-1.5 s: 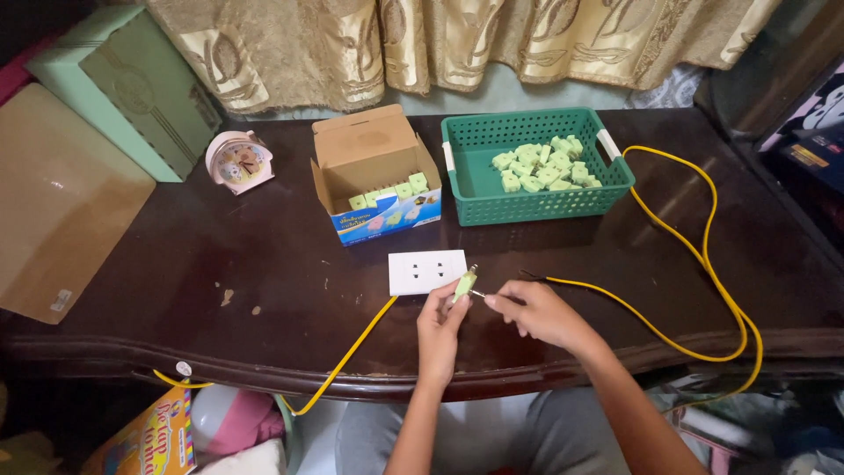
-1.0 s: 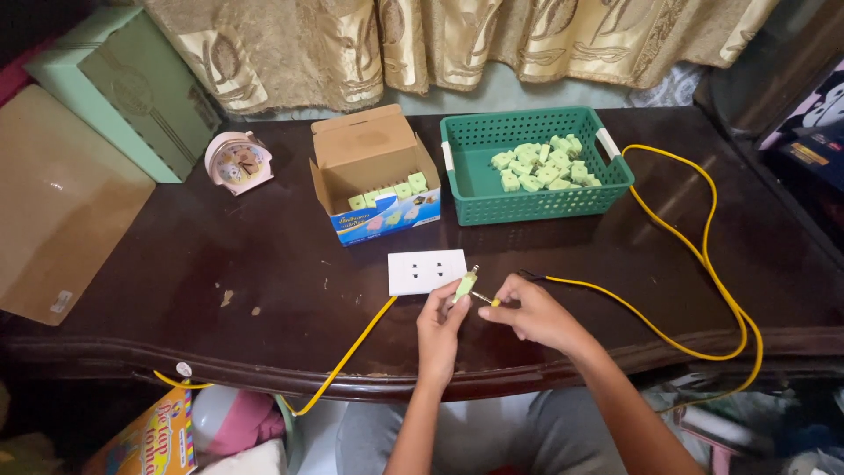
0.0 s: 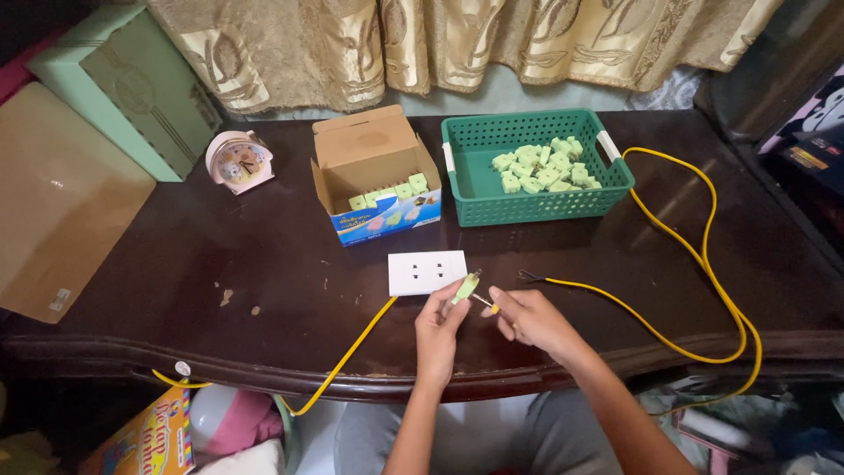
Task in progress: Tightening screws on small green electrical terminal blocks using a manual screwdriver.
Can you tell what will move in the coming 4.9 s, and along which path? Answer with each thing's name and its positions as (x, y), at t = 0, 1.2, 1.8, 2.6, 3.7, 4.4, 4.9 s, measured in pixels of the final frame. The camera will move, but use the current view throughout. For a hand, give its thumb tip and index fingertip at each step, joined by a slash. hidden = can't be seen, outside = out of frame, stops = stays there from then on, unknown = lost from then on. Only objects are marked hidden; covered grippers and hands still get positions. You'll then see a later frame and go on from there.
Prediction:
yellow and brown screwdriver: (493, 307) (491, 316) (495, 319) (485, 312) (515, 275) stops
light green plug: (464, 286) (464, 284) (465, 286) (445, 277) (394, 170) hidden hidden
left hand: (466, 300)/(462, 280) (461, 299)/(459, 278) (463, 300)/(461, 278) (439, 292)/(440, 278) (398, 167)/(392, 165) (403, 182)/(384, 184) (504, 164)/(514, 154)
right hand: (493, 290)/(493, 320) (487, 298)/(486, 325) (484, 307)/(486, 321) (483, 295)/(476, 319) (516, 273)/(509, 292) stops

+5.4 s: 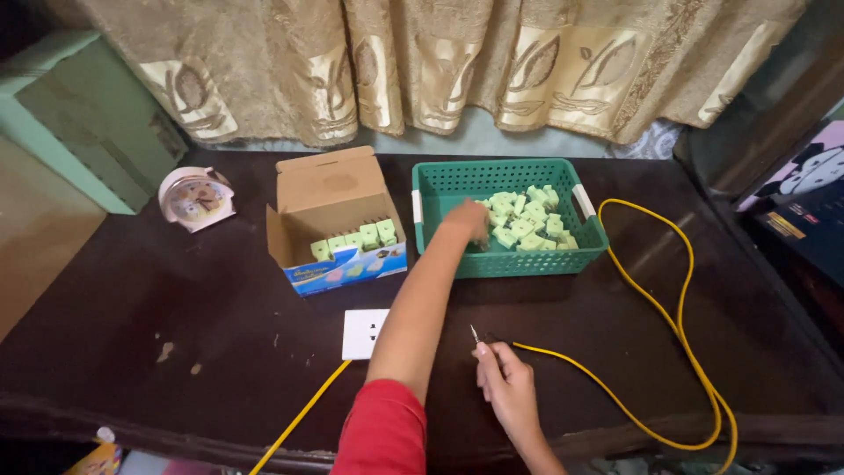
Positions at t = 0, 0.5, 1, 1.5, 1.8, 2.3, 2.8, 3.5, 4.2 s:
yellow and brown screwdriver: (479, 343) (481, 345) (491, 353) (497, 363) (469, 374) (452, 376) (445, 378) stops
light green plug: (464, 235) (447, 233) (415, 346) (435, 390) (442, 397) stops
left hand: (487, 251)/(485, 233) (465, 251)/(460, 215) (430, 361)/(429, 328) (442, 405)/(437, 381) (445, 414)/(441, 376) (444, 415)/(434, 384) (444, 416)/(434, 385) (448, 415)/(445, 385) (448, 414)/(443, 385)
right hand: (481, 345)/(475, 365) (483, 350)/(478, 367) (493, 365)/(487, 345) (506, 363)/(517, 345) (479, 362)/(477, 344) (451, 374)/(446, 354) (440, 382)/(448, 375) (444, 383)/(452, 365) (441, 378)/(447, 371)

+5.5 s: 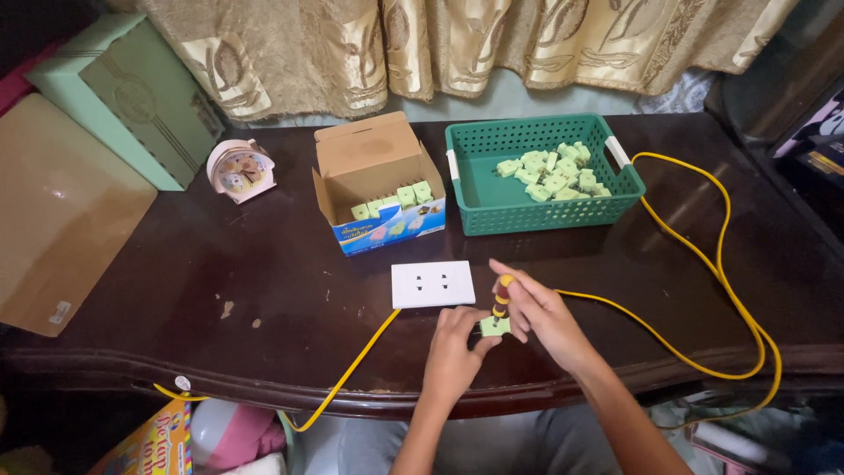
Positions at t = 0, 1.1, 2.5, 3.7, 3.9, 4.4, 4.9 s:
yellow and brown screwdriver: (501, 300) (517, 299) (533, 287) (540, 282) (544, 283) (555, 276) (556, 278)
light green plug: (494, 326) (507, 323) (509, 338) (517, 337) stops
left hand: (497, 339)/(490, 314) (510, 335)/(502, 310) (523, 347)/(502, 315) (535, 347)/(512, 308) (539, 342)/(515, 306) (542, 321)/(509, 286) (545, 314)/(511, 283)
right hand: (511, 288)/(492, 261) (536, 282)/(514, 266) (545, 277)/(543, 268) (558, 268)/(553, 262) (565, 265)/(560, 261) (590, 268)/(581, 275) (589, 273)/(584, 279)

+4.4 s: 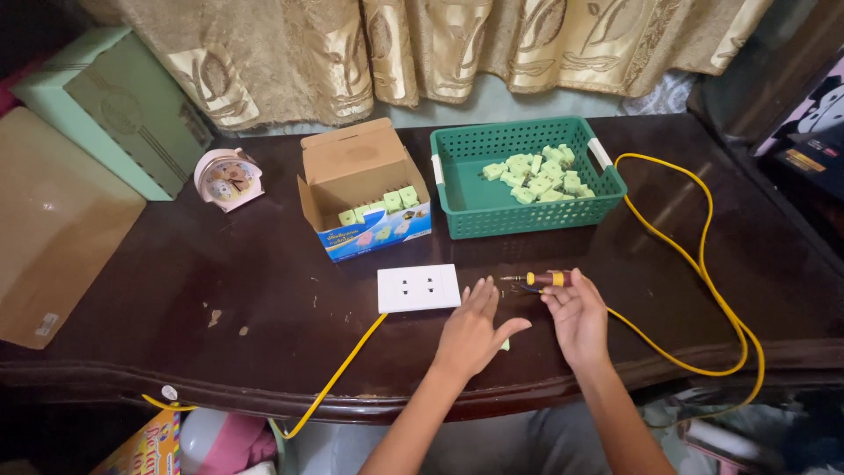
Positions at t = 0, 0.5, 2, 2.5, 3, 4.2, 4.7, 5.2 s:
yellow and brown screwdriver: (541, 278) (541, 280) (544, 285) (532, 295) (518, 309) stops
light green plug: (505, 344) (505, 344) (497, 342) (492, 333) stops
white double socket with yellow cord: (418, 288) (418, 288) (418, 288) (418, 288) (418, 288) (418, 288) (419, 285) (410, 271)
small metal plug prong: hidden hidden hidden (475, 321) (475, 287) (477, 297) (456, 283) (439, 257)
left hand: (528, 324)/(496, 289) (530, 317)/(498, 287) (500, 347)/(489, 330) (469, 322)/(463, 324) (471, 297)/(468, 299) (477, 311)/(475, 300) (451, 294)/(455, 287) (432, 268)/(434, 266)
right hand: (575, 270)/(566, 278) (574, 275)/(569, 281) (539, 307)/(553, 288) (532, 296)/(520, 294) (507, 314)/(507, 301) (502, 316)/(504, 303) (505, 316)/(513, 303) (504, 316)/(515, 302)

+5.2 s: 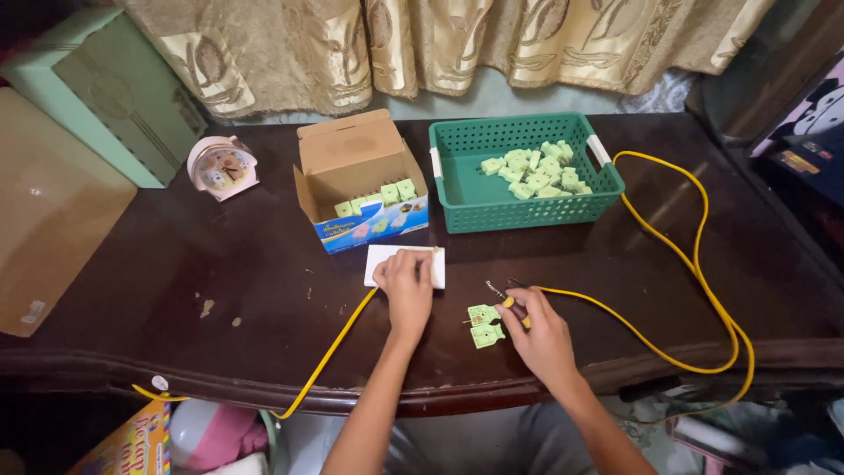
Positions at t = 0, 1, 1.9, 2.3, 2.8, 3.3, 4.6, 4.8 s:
small metal plug prong: (434, 251) (475, 286) stops
left hand: (427, 262)/(429, 259) (471, 297)/(471, 285) (467, 300)/(466, 290) stops

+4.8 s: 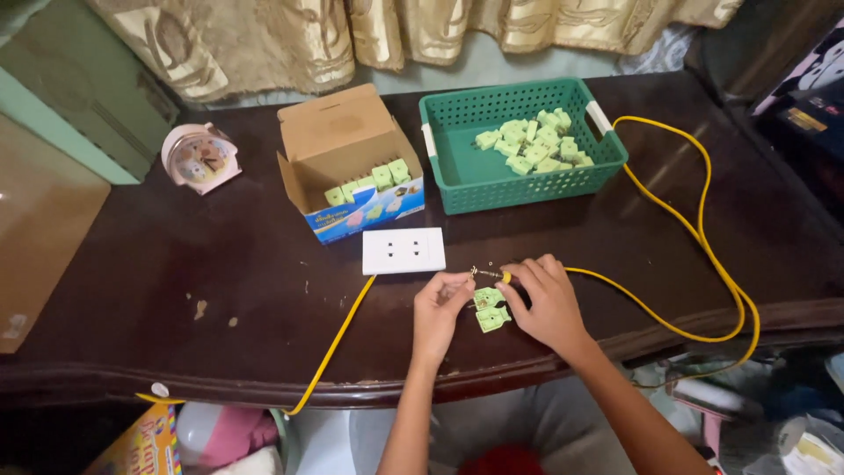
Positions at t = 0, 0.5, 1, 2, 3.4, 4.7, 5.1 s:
small metal plug prong: (472, 272) (472, 271) (474, 272) (472, 272) (443, 285) hidden hidden
small metal plug prong: (477, 305) (477, 305) (477, 305) (477, 305) (477, 305) (475, 269) (476, 268)
left hand: (474, 287)/(471, 276) (475, 287)/(472, 277) (475, 287)/(472, 278) (475, 288)/(472, 278) (439, 295)/(438, 291) (475, 283)/(471, 273) (478, 281)/(474, 271)

